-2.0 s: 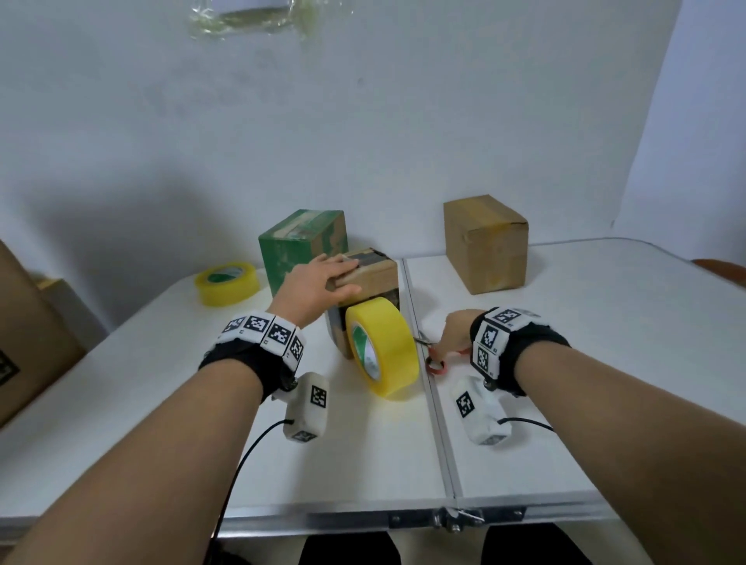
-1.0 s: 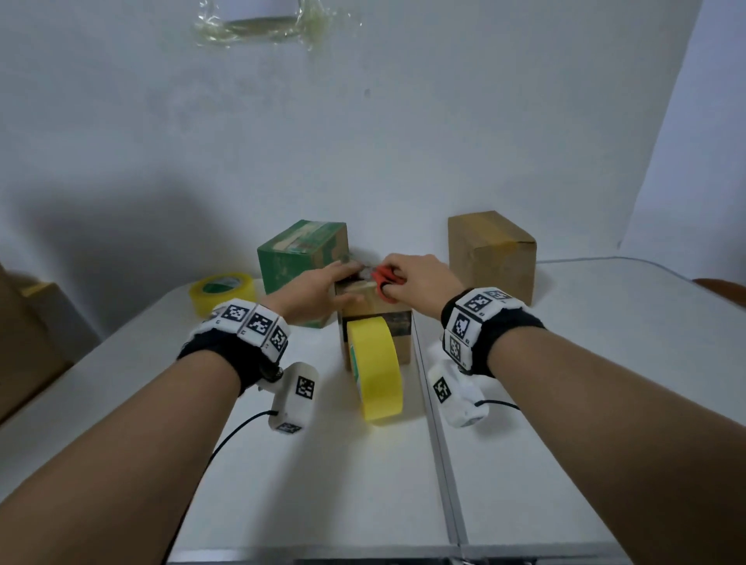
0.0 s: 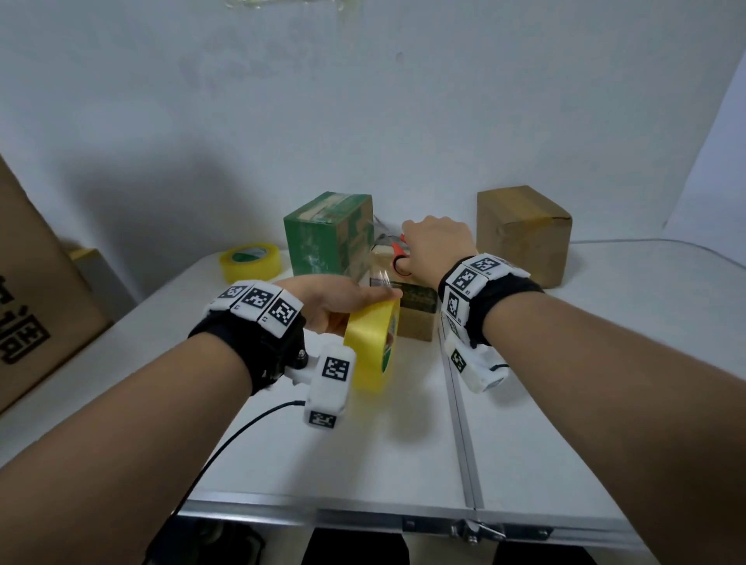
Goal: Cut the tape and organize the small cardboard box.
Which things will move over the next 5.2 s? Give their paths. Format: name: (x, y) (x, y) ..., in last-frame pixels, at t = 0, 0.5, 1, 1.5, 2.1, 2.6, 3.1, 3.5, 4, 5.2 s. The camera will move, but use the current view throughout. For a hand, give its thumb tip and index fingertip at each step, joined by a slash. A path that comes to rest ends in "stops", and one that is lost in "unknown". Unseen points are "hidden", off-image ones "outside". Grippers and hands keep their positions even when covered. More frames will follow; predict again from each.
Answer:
yellow tape roll: (372, 343) (364, 349) (363, 352) (361, 350) (362, 348) (362, 351) (343, 356) (279, 369) (293, 355) (293, 355)
red-handled scissors: (397, 250) (397, 248) (415, 257) (426, 303) (416, 295) (414, 300) (447, 349) (465, 347) (501, 345) (501, 345)
left hand: (400, 294)/(386, 315) (395, 301)/(386, 294) (392, 298)/(390, 313) (391, 299)/(383, 309) (391, 298)/(382, 309) (391, 299)/(382, 308) (375, 297)/(371, 294) (300, 349)/(318, 295) (314, 325)/(327, 299) (391, 298)/(393, 239)
right hand: (402, 251)/(413, 241) (401, 251)/(414, 243) (410, 262)/(417, 268) (409, 309)/(433, 313) (404, 308)/(433, 306) (405, 309)/(415, 314) (429, 351)/(448, 360) (462, 353)/(478, 353) (485, 312)/(486, 308) (414, 241)/(404, 240)

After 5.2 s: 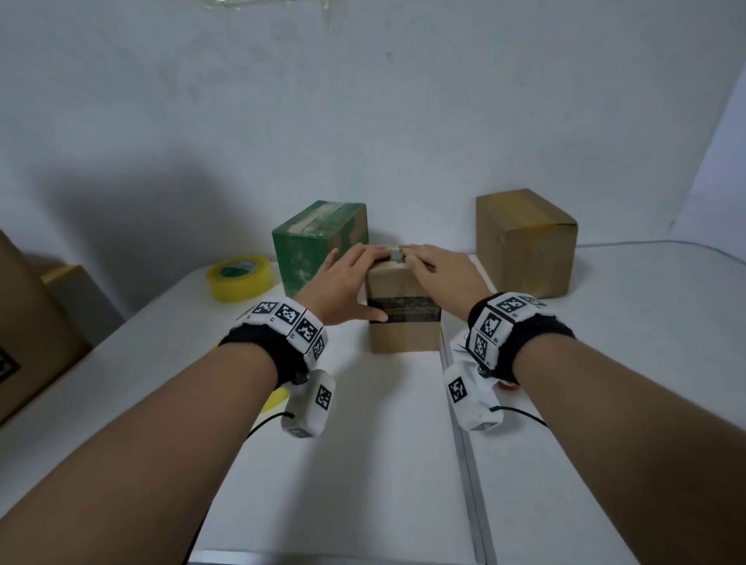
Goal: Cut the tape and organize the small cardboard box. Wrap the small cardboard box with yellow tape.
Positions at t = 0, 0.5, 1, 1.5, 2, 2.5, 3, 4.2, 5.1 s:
yellow tape roll: (274, 398) (274, 398) (274, 398) (274, 398) (274, 398) (274, 398) (274, 398) (253, 357) (402, 266)
small cardboard box with black tape: (402, 301) (402, 305) (373, 311) (372, 315) (369, 316) (370, 318) (378, 332) (375, 354) (375, 354)
left hand: (387, 316)/(387, 253) (364, 272)/(370, 255) (364, 288)/(340, 270) (379, 328)/(369, 297) (357, 322)/(364, 303) (360, 316)/(357, 287) (364, 334)/(374, 294) (285, 338)/(287, 265) (417, 272)/(413, 165)
right hand: (409, 255)/(399, 254) (434, 270)/(433, 276) (381, 317)/(386, 282) (377, 312)/(403, 307) (362, 323)/(383, 324) (381, 311)/(394, 317) (389, 308)/(384, 290) (410, 267)/(398, 258) (432, 196)/(425, 198)

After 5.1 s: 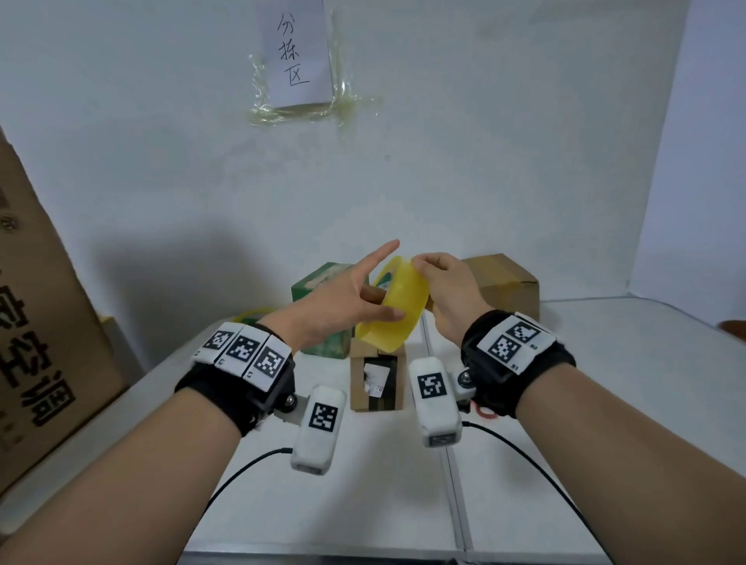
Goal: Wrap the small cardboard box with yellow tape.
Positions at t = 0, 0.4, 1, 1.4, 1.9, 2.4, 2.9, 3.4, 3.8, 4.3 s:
yellow tape roll: (392, 304) (452, 323) (449, 342) (442, 330) (441, 334) (443, 337) (433, 327) (395, 315) (385, 306) (390, 299)
small cardboard box with black tape: (377, 373) (378, 362) (386, 359) (381, 365) stops
left hand: (405, 312)/(401, 241) (384, 368)/(386, 336) (398, 359)/(390, 326) (398, 338)/(390, 315) (436, 281)/(430, 274) (426, 285)/(425, 285) (396, 264)/(392, 269) (333, 268)/(327, 277) (331, 303)/(327, 308) (337, 306)/(343, 306)
right hand: (416, 261)/(411, 262) (464, 276)/(460, 275) (450, 292)/(441, 292) (436, 277)/(429, 283) (443, 292)/(422, 286) (442, 284)/(442, 254) (429, 268)/(436, 298) (382, 265)/(394, 280) (369, 262)/(389, 284) (376, 259)/(402, 266)

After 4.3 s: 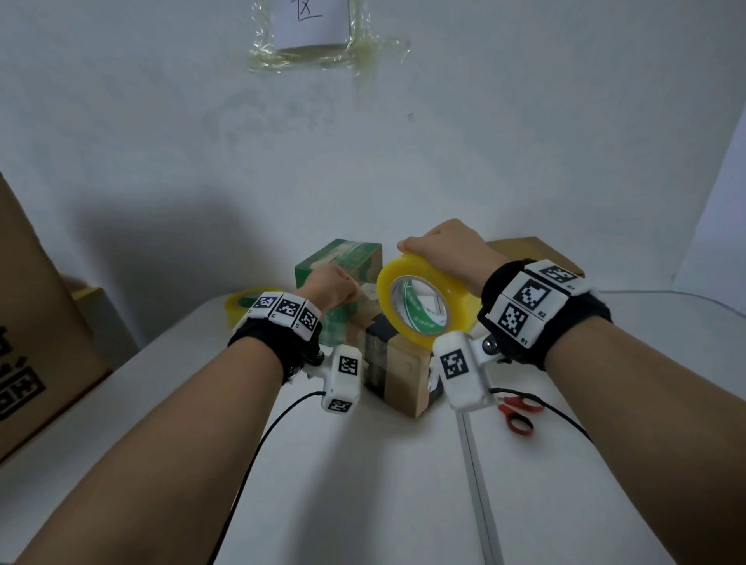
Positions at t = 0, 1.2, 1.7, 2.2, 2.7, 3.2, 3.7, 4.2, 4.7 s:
yellow tape roll: (425, 301) (408, 308) (408, 307) (406, 307) (404, 307) (405, 305) (403, 300) (413, 308) (458, 349)
left hand: (347, 293)/(354, 294) (351, 310)/(356, 316) (361, 316)/(352, 327) (354, 290)/(368, 309) (344, 310)/(353, 342) (369, 319)/(358, 310) (421, 372)/(382, 309) (423, 365)/(388, 305) (423, 362)/(388, 317)
right hand: (400, 241)/(434, 252) (378, 255)/(394, 262) (381, 257)/(391, 264) (384, 256)/(397, 262) (382, 258)/(397, 264) (385, 253)/(397, 260) (377, 245)/(397, 262) (404, 242)/(420, 271) (449, 277)/(460, 300)

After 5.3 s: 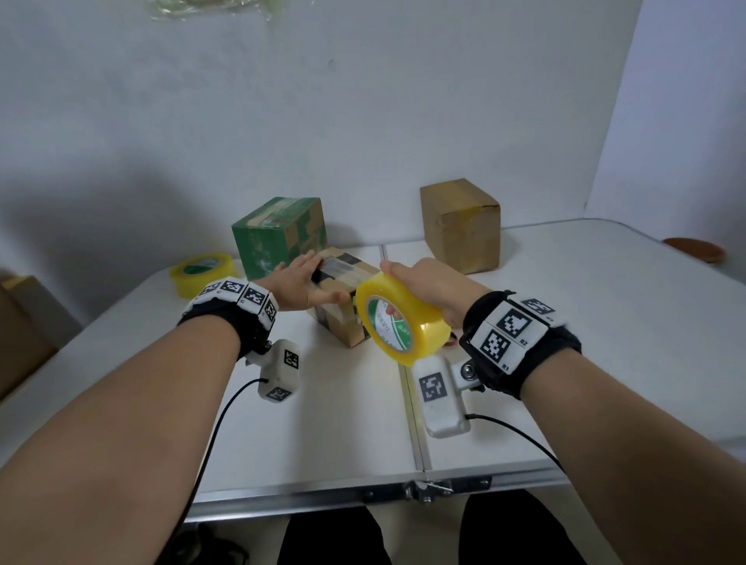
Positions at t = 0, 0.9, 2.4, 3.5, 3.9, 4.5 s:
yellow tape roll: (401, 318) (406, 335) (320, 220) (334, 266) (358, 293) (354, 263)
small cardboard box with black tape: (345, 296) (348, 295) (324, 296) (319, 299) (322, 291) (328, 295)
left hand: (348, 295)/(327, 252) (351, 292)/(356, 262) (303, 245)/(312, 228) (317, 275)/(292, 250) (322, 273)/(296, 236) (323, 276)/(298, 237)
right hand: (382, 257)/(396, 281) (387, 273)/(400, 300) (293, 141)/(319, 198) (323, 204)/(323, 245) (345, 235)/(344, 276) (333, 200)/(340, 237)

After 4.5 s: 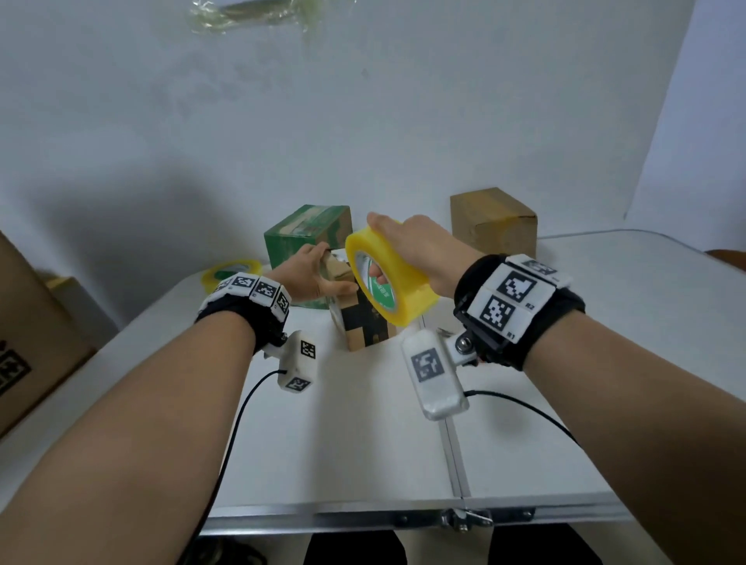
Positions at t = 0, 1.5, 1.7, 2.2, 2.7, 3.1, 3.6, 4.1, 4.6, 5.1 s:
yellow tape roll: (389, 276) (398, 338) (399, 339) (406, 332) (360, 259) (356, 242) (346, 239) (360, 251) (381, 306) (387, 344)
left hand: (354, 286)/(328, 246) (361, 283)/(370, 251) (364, 285)/(371, 249) (360, 282)/(369, 250) (320, 259)/(329, 247) (338, 265)/(344, 243) (361, 309)/(344, 259) (362, 312)/(351, 258) (356, 312)/(344, 271) (358, 311)/(338, 269)
right hand: (371, 212)/(376, 249) (394, 285)/(395, 320) (387, 283)/(390, 319) (398, 292)/(405, 300) (356, 214)/(365, 228) (351, 184)/(358, 228) (341, 186)/(344, 233) (356, 191)/(352, 235) (364, 239)/(369, 276) (385, 290)/(370, 322)

